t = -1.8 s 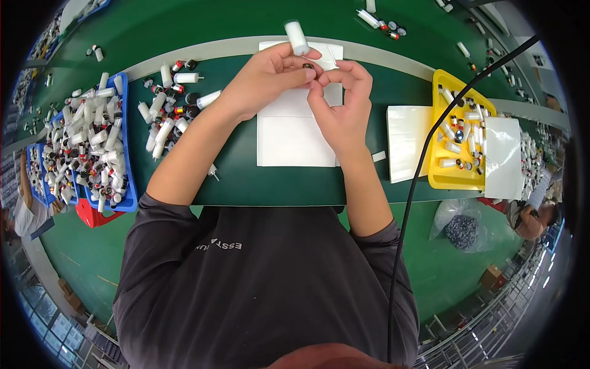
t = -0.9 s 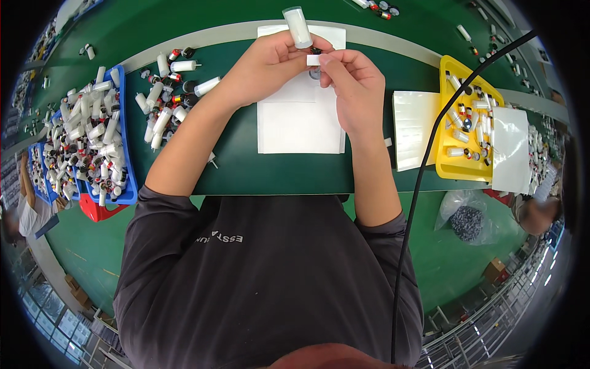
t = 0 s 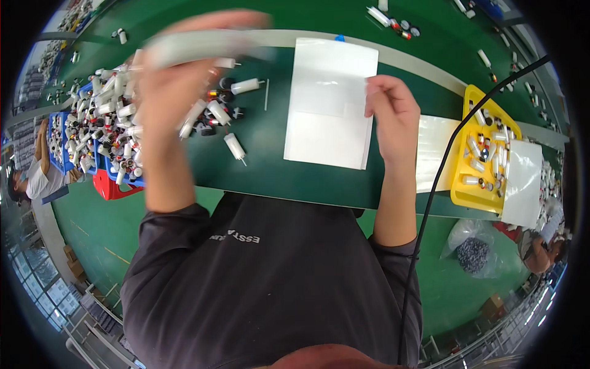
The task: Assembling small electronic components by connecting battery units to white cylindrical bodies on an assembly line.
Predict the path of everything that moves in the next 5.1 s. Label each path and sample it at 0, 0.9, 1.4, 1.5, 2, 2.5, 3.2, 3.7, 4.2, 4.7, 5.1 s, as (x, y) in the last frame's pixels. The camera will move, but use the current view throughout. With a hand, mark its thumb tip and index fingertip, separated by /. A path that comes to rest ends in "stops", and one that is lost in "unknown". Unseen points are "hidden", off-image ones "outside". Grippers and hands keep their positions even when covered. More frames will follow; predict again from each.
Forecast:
white cylinder with wired battery: hidden outside (310, 17) (312, 23) (342, 23) (316, 38) (329, 51) (332, 56) (336, 78) (86, 101) hidden
small white adhesive strip: hidden (353, 110) (374, 55) (369, 45) (388, 57) (378, 62) (352, 76) (352, 76) hidden hidden hidden
left hand: (230, 50)/(242, 21) outside (298, 9)/(329, 4) (302, 14)/(332, 8) (352, 68)/(360, 45) (346, 67)/(359, 42) (349, 77)/(365, 57) (348, 83)/(366, 62) (362, 93)/(377, 73) (88, 118)/(86, 110) (118, 47)/(115, 31)
right hand: (370, 90)/(366, 83) (356, 112)/(361, 106) (352, 90)/(378, 64) (340, 84)/(369, 53) (363, 81)/(388, 64) (361, 82)/(386, 71) (363, 75)/(363, 72) (362, 74)/(365, 73) (378, 83)/(367, 70) (358, 116)/(362, 105) (362, 123)/(362, 109)

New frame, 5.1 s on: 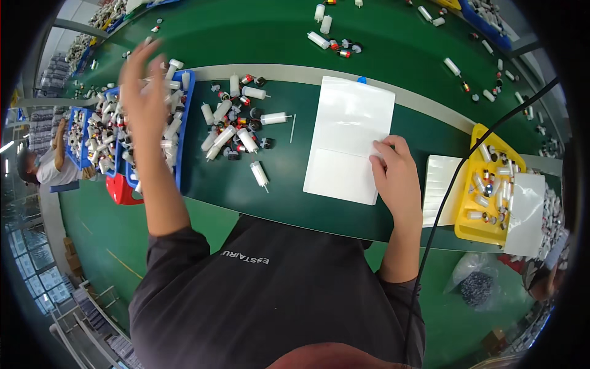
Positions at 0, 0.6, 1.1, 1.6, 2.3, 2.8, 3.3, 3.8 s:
white cylinder with wired battery: (318, 40) (321, 48) (337, 82) (344, 72) (349, 80) (353, 91) (375, 110) (110, 104)
small white adhesive strip: hidden hidden (399, 102) (380, 97) (373, 119) (361, 121) hidden hidden
left hand: (159, 59)/(157, 42) (317, 41)/(309, 36) (330, 66)/(356, 84) (357, 115)/(366, 87) (356, 115)/(366, 100) (356, 123)/(369, 106) (369, 140)/(381, 125) (111, 127)/(105, 122)
right hand: (377, 160)/(378, 147) (376, 161)/(378, 156) (374, 137)/(399, 112) (363, 126)/(381, 108) (386, 122)/(383, 120) (371, 120)/(372, 118) (391, 129)/(380, 109) (396, 150)/(393, 140)

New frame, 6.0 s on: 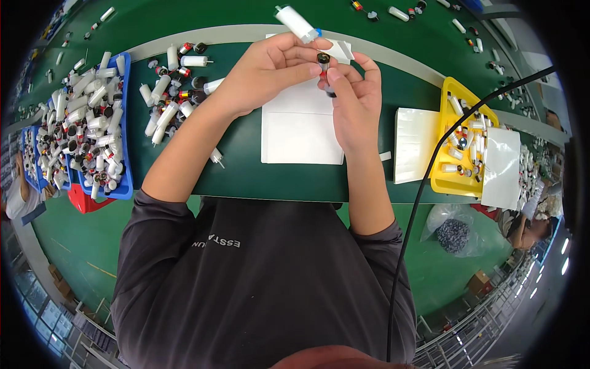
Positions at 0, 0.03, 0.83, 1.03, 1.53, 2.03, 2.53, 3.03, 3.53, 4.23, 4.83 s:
white cylinder with wired battery: (297, 24) (295, 25) (306, 36) (310, 48) (296, 82) (59, 106) hidden hidden hidden hidden hidden
white cylinder with wired battery: (382, 6) (382, 6) (382, 6) (382, 6) (382, 6) (382, 6) (382, 6) outside (272, 38) (274, 25) (287, 35)
small white adhesive strip: (346, 50) (346, 50) (310, 70) (311, 70) hidden hidden hidden hidden hidden hidden hidden
small white adhesive strip: hidden hidden hidden hidden hidden hidden hidden (282, 125) (310, 47) (332, 53) (310, 66)
left hand: (315, 69)/(327, 45) (314, 70)/(326, 45) (306, 73)/(321, 48) (307, 78)/(323, 57) (315, 94)/(342, 69) (59, 129)/(59, 123) outside outside (248, 9)/(294, 24) (299, 51)/(309, 38) (305, 65)/(317, 51)
right hand: (331, 73)/(351, 54) (332, 73)/(351, 53) (321, 70)/(321, 67) (322, 70)/(324, 68) (342, 73)/(322, 59) (278, 130)/(272, 112) (278, 133)/(277, 120) (279, 134)/(284, 115) (288, 87)/(315, 55) (332, 69)/(342, 60) (322, 66)/(323, 62)

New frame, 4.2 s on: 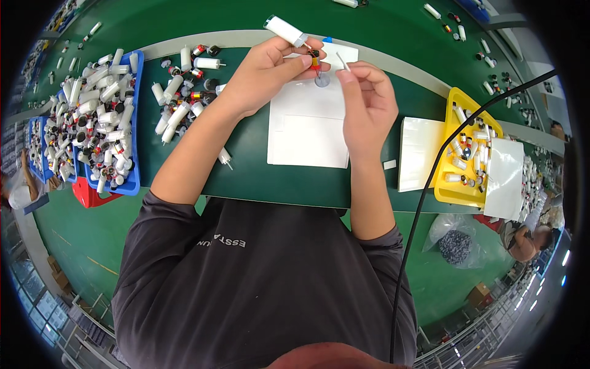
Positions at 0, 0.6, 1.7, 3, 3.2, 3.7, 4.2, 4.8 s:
white cylinder with wired battery: (286, 31) (297, 43) (44, 149) hidden hidden hidden hidden hidden
white cylinder with wired battery: (346, 2) (346, 2) (346, 2) outside (263, 5) (287, 20) (317, 22) (288, 19)
small white adhesive strip: (342, 62) (320, 74) hidden hidden hidden hidden hidden hidden
left hand: (309, 58)/(320, 45) (315, 72)/(327, 59) (50, 168)/(43, 164) outside outside outside/(295, 6) (327, 72)/(340, 42) (316, 47)/(327, 36)
right hand: (341, 77)/(351, 69) (331, 73)/(332, 70) (349, 81)/(351, 77) (296, 134)/(290, 117) (295, 137)/(292, 123) (323, 96)/(349, 83) (322, 71)/(364, 47) (325, 71)/(362, 47)

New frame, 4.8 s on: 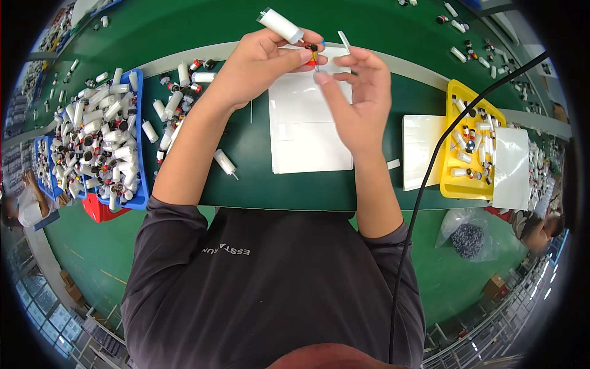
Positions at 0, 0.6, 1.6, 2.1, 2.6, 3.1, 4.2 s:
white cylinder with wired battery: (281, 26) (288, 34) (266, 109) (96, 176) hidden hidden hidden
white cylinder with wired battery: (155, 150) (155, 150) (155, 150) (155, 150) (159, 146) (140, 165) hidden
small white adhesive strip: (344, 40) (326, 68) hidden hidden hidden hidden hidden
left hand: (307, 53)/(318, 41) (311, 59)/(323, 49) (305, 112)/(321, 94) (102, 186)/(98, 175) (163, 166)/(155, 156) (152, 163)/(144, 161) (50, 211)/(47, 199)
right hand: (319, 77)/(353, 49) (338, 70)/(339, 64) (339, 85)/(324, 64) (336, 75)/(336, 71) (367, 77)/(368, 74) (364, 78)/(365, 77) (305, 143)/(301, 133)

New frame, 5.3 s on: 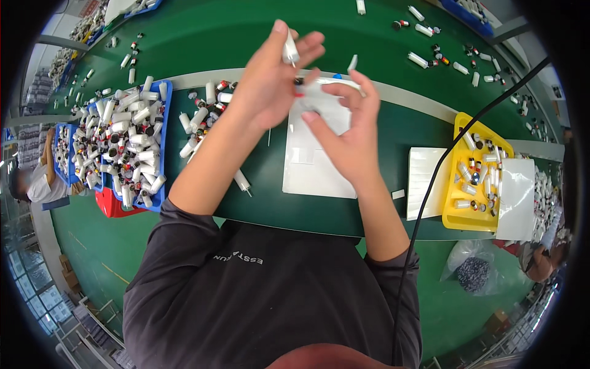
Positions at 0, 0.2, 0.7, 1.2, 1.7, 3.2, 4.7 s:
white cylinder with wired battery: (289, 48) (300, 59) (320, 46) (320, 51) (330, 66) hidden hidden
small white adhesive strip: (353, 64) (352, 69) (367, 72) (360, 94) (343, 95) hidden hidden
left hand: (281, 24)/(302, 37) (291, 41)/(322, 48) (336, 88)/(349, 69) (333, 83)/(349, 71) (338, 95)/(355, 85) (104, 173)/(97, 166) (273, 43)/(302, 47)
right hand: (313, 112)/(350, 75) (321, 109)/(351, 80) (349, 99)/(370, 80) (370, 98)/(374, 93) (354, 95)/(355, 90) (357, 123)/(353, 117) (332, 129)/(348, 120)

